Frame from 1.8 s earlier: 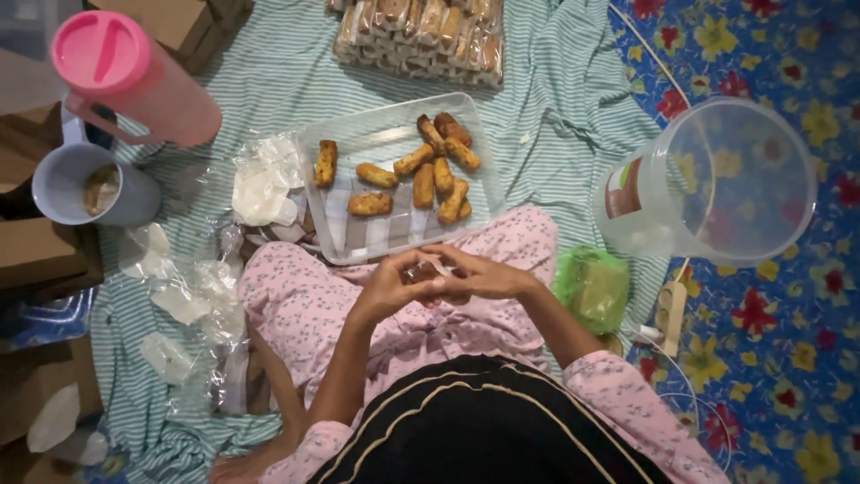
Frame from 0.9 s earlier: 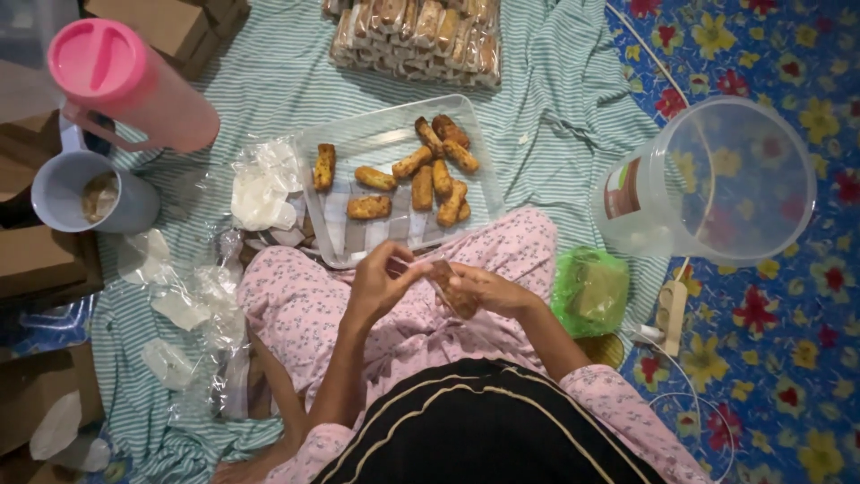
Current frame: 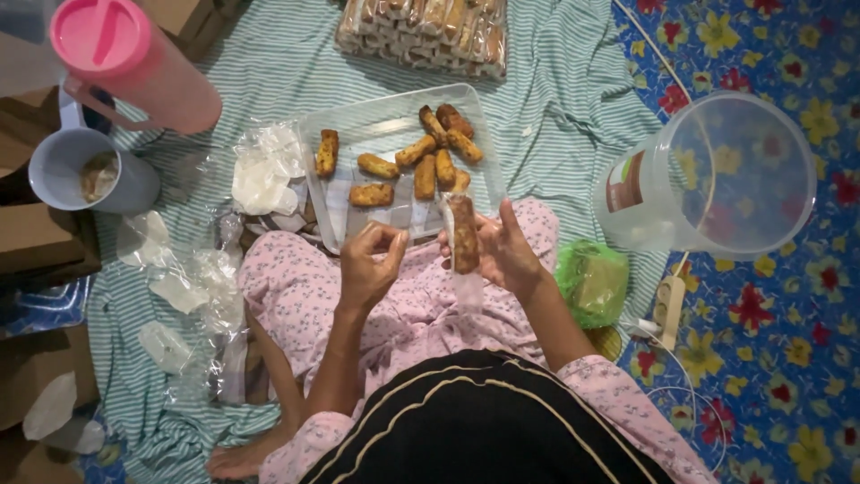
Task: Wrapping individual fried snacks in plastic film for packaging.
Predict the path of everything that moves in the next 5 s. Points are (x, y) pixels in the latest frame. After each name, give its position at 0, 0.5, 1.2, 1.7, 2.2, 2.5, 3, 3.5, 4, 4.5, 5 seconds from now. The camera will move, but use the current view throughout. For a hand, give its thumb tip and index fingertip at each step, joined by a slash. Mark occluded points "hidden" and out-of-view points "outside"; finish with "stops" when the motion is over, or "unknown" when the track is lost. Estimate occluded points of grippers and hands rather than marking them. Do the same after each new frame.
fried snack in clear plastic wrapper: (462, 234) (455, 218) (446, 176) (455, 175) (478, 181) (476, 190) (469, 222) (447, 249) (447, 255) (447, 260) (447, 264)
left hand: (405, 234)/(404, 237) (440, 240)/(444, 230) (426, 236)/(423, 232) (427, 236)/(407, 223) (418, 247)/(413, 240) (438, 253)/(431, 244) (410, 242)/(404, 255) (439, 249)/(431, 220) (446, 262)/(431, 236) (442, 266)/(427, 241) (444, 269)/(429, 240)
right hand: (511, 198)/(449, 210) (501, 192)/(448, 189) (497, 155)/(450, 161) (508, 157)/(462, 159) (529, 168)/(484, 166) (531, 180)/(484, 174) (458, 233)/(464, 200) (431, 284)/(431, 247) (443, 287)/(435, 254) (441, 291)/(431, 258) (445, 296)/(429, 260)

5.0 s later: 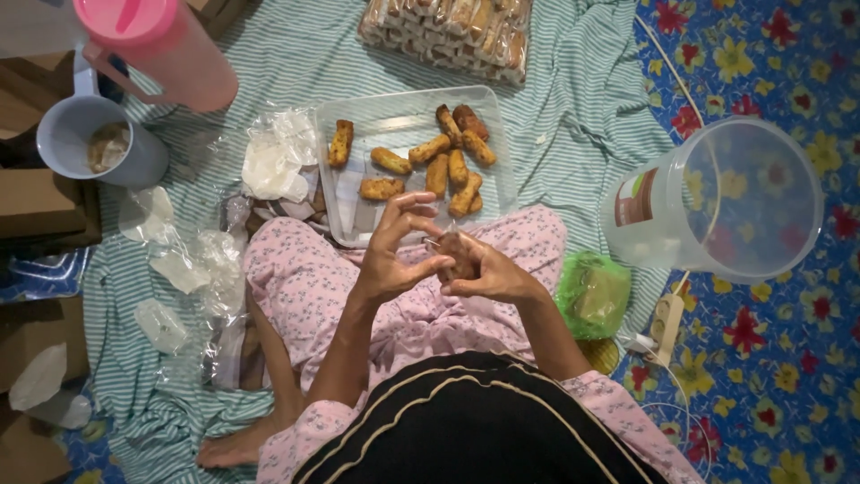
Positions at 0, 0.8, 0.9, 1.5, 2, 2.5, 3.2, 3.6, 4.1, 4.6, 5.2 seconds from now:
fried snack in clear plastic wrapper: (457, 258) (454, 293) (455, 293) (459, 284) (458, 282) (469, 264) (464, 268) (464, 266) (463, 264) (457, 264) (496, 249)
left hand: (456, 262)/(443, 232) (437, 276)/(443, 269) (437, 271)/(439, 265) (439, 254)/(439, 253) (444, 256)/(445, 255) (447, 266)/(450, 244) (438, 268)/(439, 256) (440, 266)/(442, 248) (442, 261)/(449, 243) (424, 250)/(429, 253) (279, 251)/(288, 245)
right hand: (451, 289)/(437, 252) (461, 328)/(448, 304) (463, 329)/(447, 303) (464, 319)/(444, 290) (466, 319)/(442, 288) (457, 296)/(446, 262) (459, 297)/(442, 262) (457, 299)/(438, 254) (456, 296)/(438, 256) (450, 296)/(434, 263) (494, 254)/(482, 233)

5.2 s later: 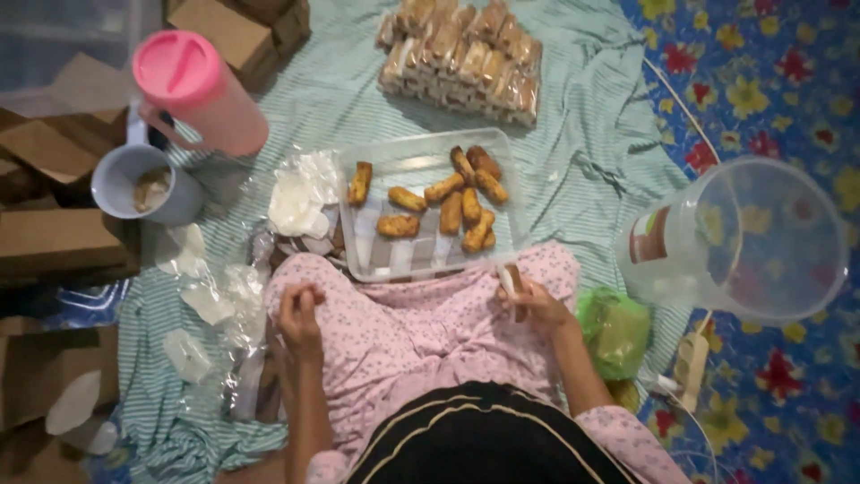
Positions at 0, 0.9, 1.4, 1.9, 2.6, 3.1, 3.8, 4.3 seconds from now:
fried snack in clear plastic wrapper: (513, 290) (494, 295) (490, 295) (490, 290) (491, 293) stops
left hand: (306, 290)/(314, 284) (273, 270)/(290, 255) (266, 267)/(283, 250) (263, 261)/(282, 242) (273, 265)/(286, 250) (286, 270)/(295, 257) (291, 268)/(299, 257) (284, 265)/(293, 252)
right hand: (511, 296)/(499, 275) (507, 291)/(486, 285) (505, 286)/(480, 284) (507, 284)/(481, 281) stops

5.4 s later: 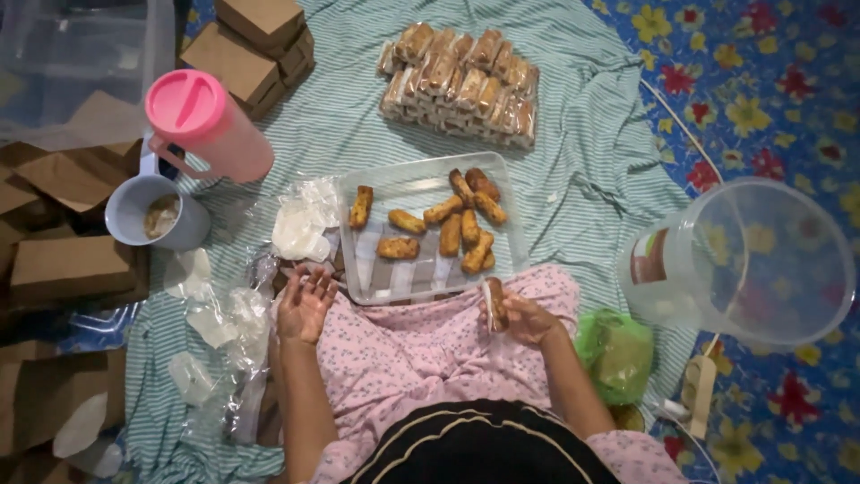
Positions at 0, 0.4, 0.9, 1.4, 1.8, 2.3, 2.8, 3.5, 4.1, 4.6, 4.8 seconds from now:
fried snack in clear plastic wrapper: (494, 304) (492, 278) (474, 320) (461, 321) (462, 322) (464, 324) (462, 332) (490, 274) (521, 263) (508, 272) (507, 272)
left hand: (291, 278)/(300, 267) (413, 285)/(414, 283) (478, 293)/(465, 278) (467, 287)/(457, 281) (472, 297)/(458, 285) (474, 310)/(471, 289) (470, 316)/(467, 296) (467, 318)/(454, 298) (445, 318)/(440, 296) (479, 339)/(468, 297) (484, 342)/(466, 297)
right hand: (503, 299)/(488, 288) (521, 269)/(490, 258) (523, 301)/(478, 275) (507, 302)/(456, 277) (497, 307)/(454, 284) (503, 311)/(462, 283) (498, 323)/(444, 290) (552, 264)/(504, 241) (559, 258)/(534, 245) (536, 275)/(514, 249) (535, 278)/(512, 252)

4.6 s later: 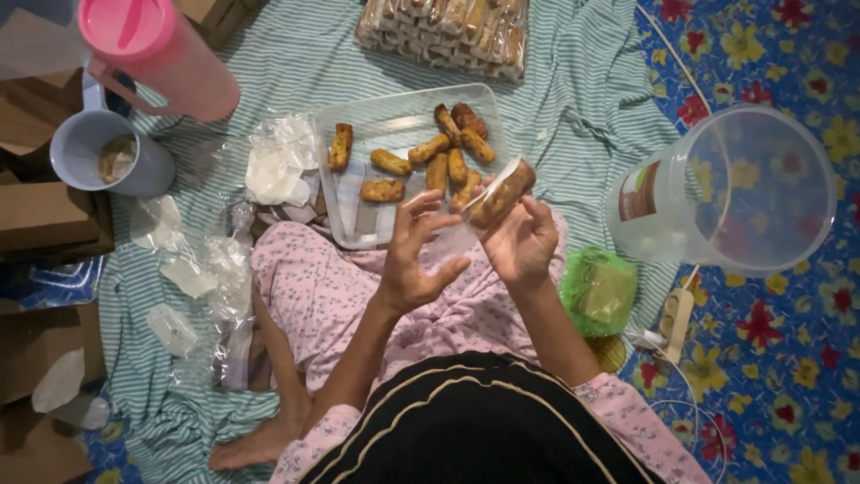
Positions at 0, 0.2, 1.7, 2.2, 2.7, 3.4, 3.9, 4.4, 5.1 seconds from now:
left hand: (473, 258)/(461, 216) (478, 260)/(459, 216) (465, 247)/(457, 249) (453, 239)/(448, 242) (458, 244)/(452, 244) (462, 240)/(465, 238) (456, 239)/(464, 240) (451, 243)/(457, 249) (459, 251)/(452, 254)
right hand: (528, 196)/(506, 171) (528, 199)/(505, 174) (470, 243)/(493, 191) (465, 239)/(494, 189) (461, 238)/(496, 190) (461, 235)/(489, 195) (464, 235)/(487, 195) (472, 230)/(500, 194) (482, 231)/(511, 190)

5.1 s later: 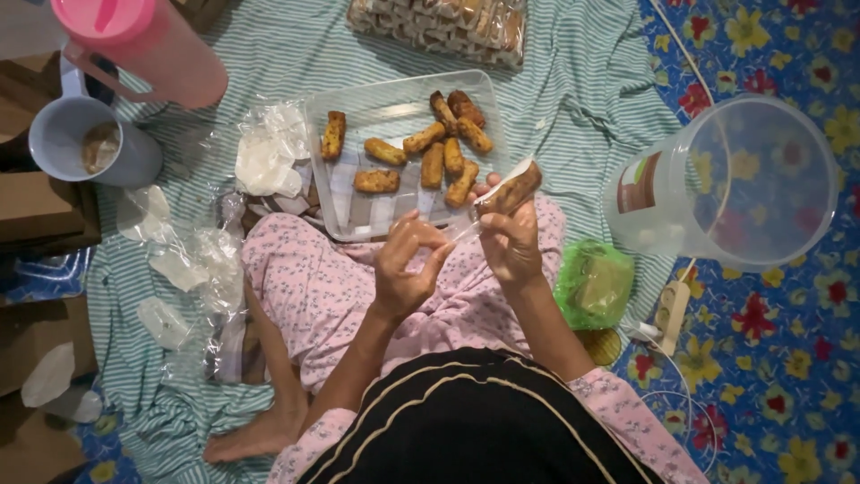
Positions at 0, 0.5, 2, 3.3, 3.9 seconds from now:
fried snack in clear plastic wrapper: (509, 190) (505, 195) (522, 201) (536, 210) (533, 212)
left hand: (454, 242)/(446, 246) (455, 239)/(451, 232) (480, 254)/(464, 236) (493, 243)/(489, 240) (491, 246)/(496, 244)
right hand: (477, 222)/(507, 179) (469, 231)/(508, 181) (487, 230)/(536, 186) (498, 239)/(547, 200) (494, 239)/(542, 205)

